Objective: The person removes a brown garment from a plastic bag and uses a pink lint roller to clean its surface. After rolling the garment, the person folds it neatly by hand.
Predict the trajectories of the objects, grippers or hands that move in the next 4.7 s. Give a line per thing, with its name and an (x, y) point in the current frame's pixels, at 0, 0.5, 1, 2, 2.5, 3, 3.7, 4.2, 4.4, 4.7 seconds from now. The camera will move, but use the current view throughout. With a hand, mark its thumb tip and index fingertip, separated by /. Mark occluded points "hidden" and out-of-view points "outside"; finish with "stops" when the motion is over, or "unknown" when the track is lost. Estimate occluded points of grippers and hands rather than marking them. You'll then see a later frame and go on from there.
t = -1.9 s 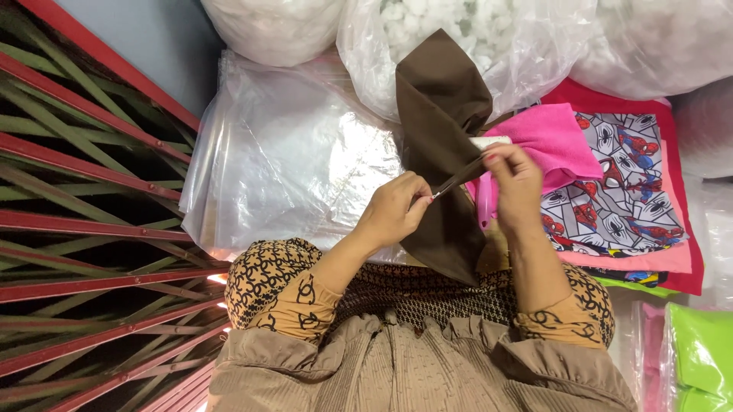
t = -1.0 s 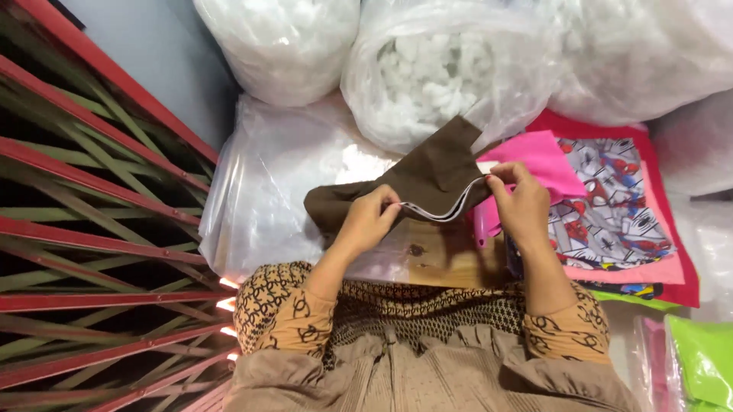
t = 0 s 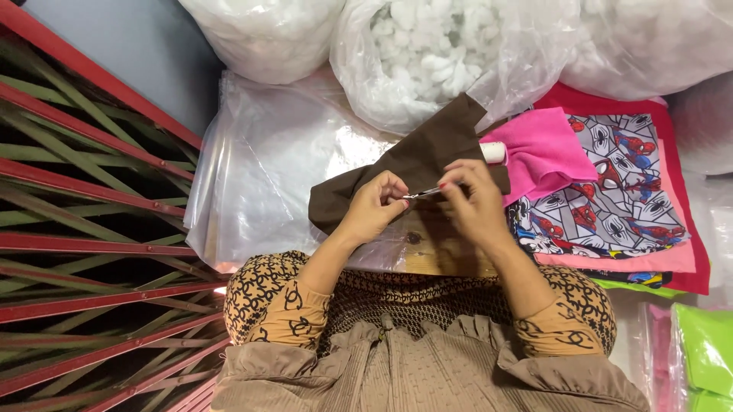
brown zippered fabric cover: (415, 162) (414, 162) (414, 163) (386, 161) (376, 162) (408, 182) (451, 166) (420, 132) (410, 152) (417, 159)
left hand: (406, 204)/(407, 191) (411, 207)/(410, 191) (411, 209)/(407, 188) (336, 129)/(342, 141) (385, 159)/(375, 158) (441, 243)/(437, 224) (405, 205)/(399, 205) (280, 136)/(285, 125) (308, 162)/(308, 157) (333, 170)/(337, 163)
right hand: (446, 183)/(442, 185) (423, 200)/(424, 188) (425, 196)/(426, 196) (395, 244)/(394, 245) (416, 237)/(416, 216) (463, 178)/(475, 148) (525, 159)/(550, 122) (541, 154)/(554, 143) (522, 159)/(525, 155) (515, 164)/(525, 167)

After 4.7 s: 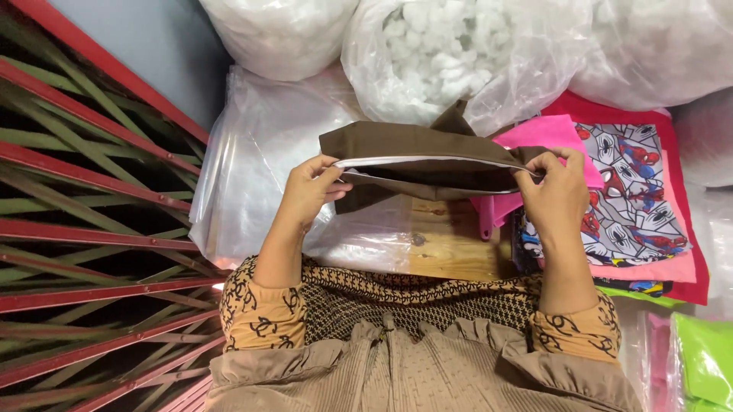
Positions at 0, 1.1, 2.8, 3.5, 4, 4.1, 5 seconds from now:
brown zippered fabric cover: (424, 162) (436, 175) (489, 131) (432, 220) (439, 200) (434, 194) (432, 166)
left hand: (340, 170)/(344, 164) (322, 156)/(325, 157) (226, 102)/(235, 82) (332, 230)/(327, 222) (316, 205)/(317, 186) (308, 195)/(309, 173) (332, 154)/(338, 150)
right hand: (521, 172)/(531, 175) (569, 158)/(552, 155) unknown

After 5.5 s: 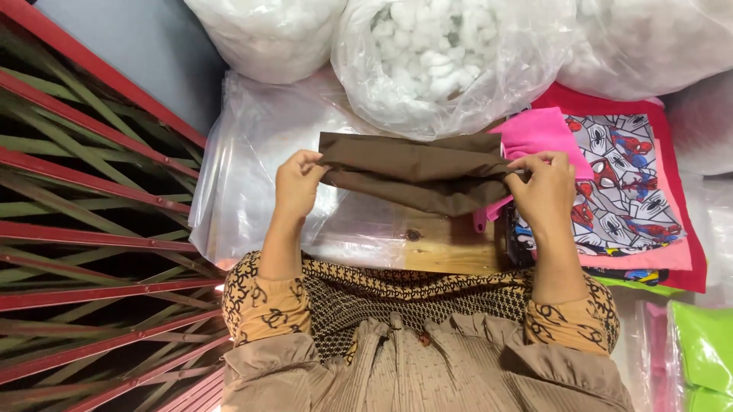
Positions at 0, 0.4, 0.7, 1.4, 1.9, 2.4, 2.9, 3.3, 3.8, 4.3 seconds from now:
left hand: (327, 167)/(326, 157) (320, 164)/(326, 161) (314, 160)/(316, 159) (325, 164)/(328, 166) (322, 157)/(318, 150) (329, 181)/(324, 160) (314, 185)/(308, 168) (351, 179)/(351, 172) (315, 159)/(318, 159) (322, 182)/(331, 174)
right hand: (513, 175)/(514, 170) (517, 175)/(509, 163) (502, 178)/(508, 156) (530, 149)/(516, 151) (531, 174)/(536, 143) (515, 160)/(524, 152) (513, 163)/(519, 155) (510, 164)/(514, 153) (509, 186)/(499, 175) (518, 175)/(521, 146)

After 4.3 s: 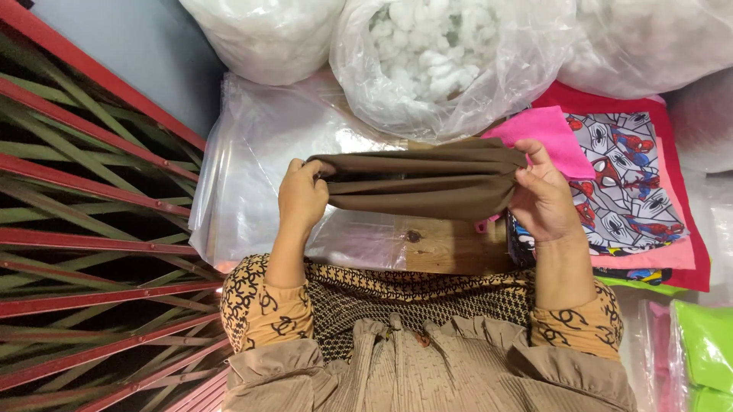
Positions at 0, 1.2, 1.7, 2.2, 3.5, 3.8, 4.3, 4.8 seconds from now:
brown zippered fabric cover: (417, 180) (430, 184) (415, 187) (412, 186) (412, 176) (435, 177) (412, 181) (410, 197)
left hand: (321, 183)/(330, 175) (322, 183)/(320, 161) (345, 194)/(333, 155) (315, 179)/(324, 183) (310, 179)/(317, 158) (336, 191)/(331, 185) (334, 197)/(329, 170) (354, 219)/(346, 174)
right hand: (518, 173)/(520, 144) (540, 152)/(523, 144) (506, 175)/(501, 163) (506, 173)/(512, 169) (508, 181)/(494, 157) (540, 170)/(528, 143) (488, 182)/(499, 164) (469, 201)/(480, 159)

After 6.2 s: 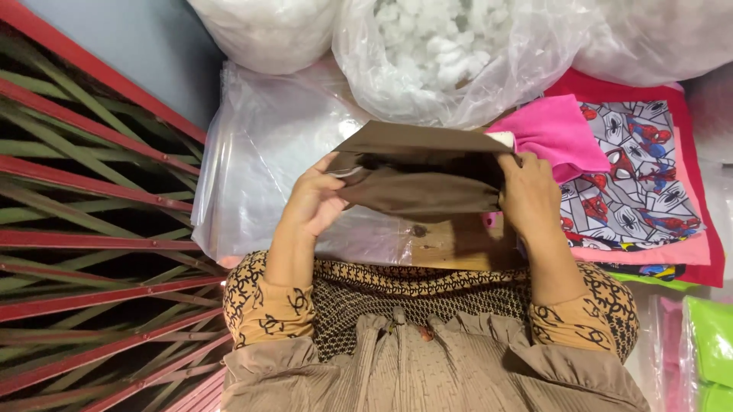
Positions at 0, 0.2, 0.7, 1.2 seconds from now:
brown zippered fabric cover: (417, 172) (416, 173) (434, 167) (411, 188)
left hand: (344, 185)/(344, 154) (313, 181)/(330, 156) (326, 181)/(334, 176) (335, 216)/(339, 179)
right hand: (505, 188)/(502, 163) (510, 180)/(505, 165) (565, 156)/(544, 148) (477, 199)/(482, 159)

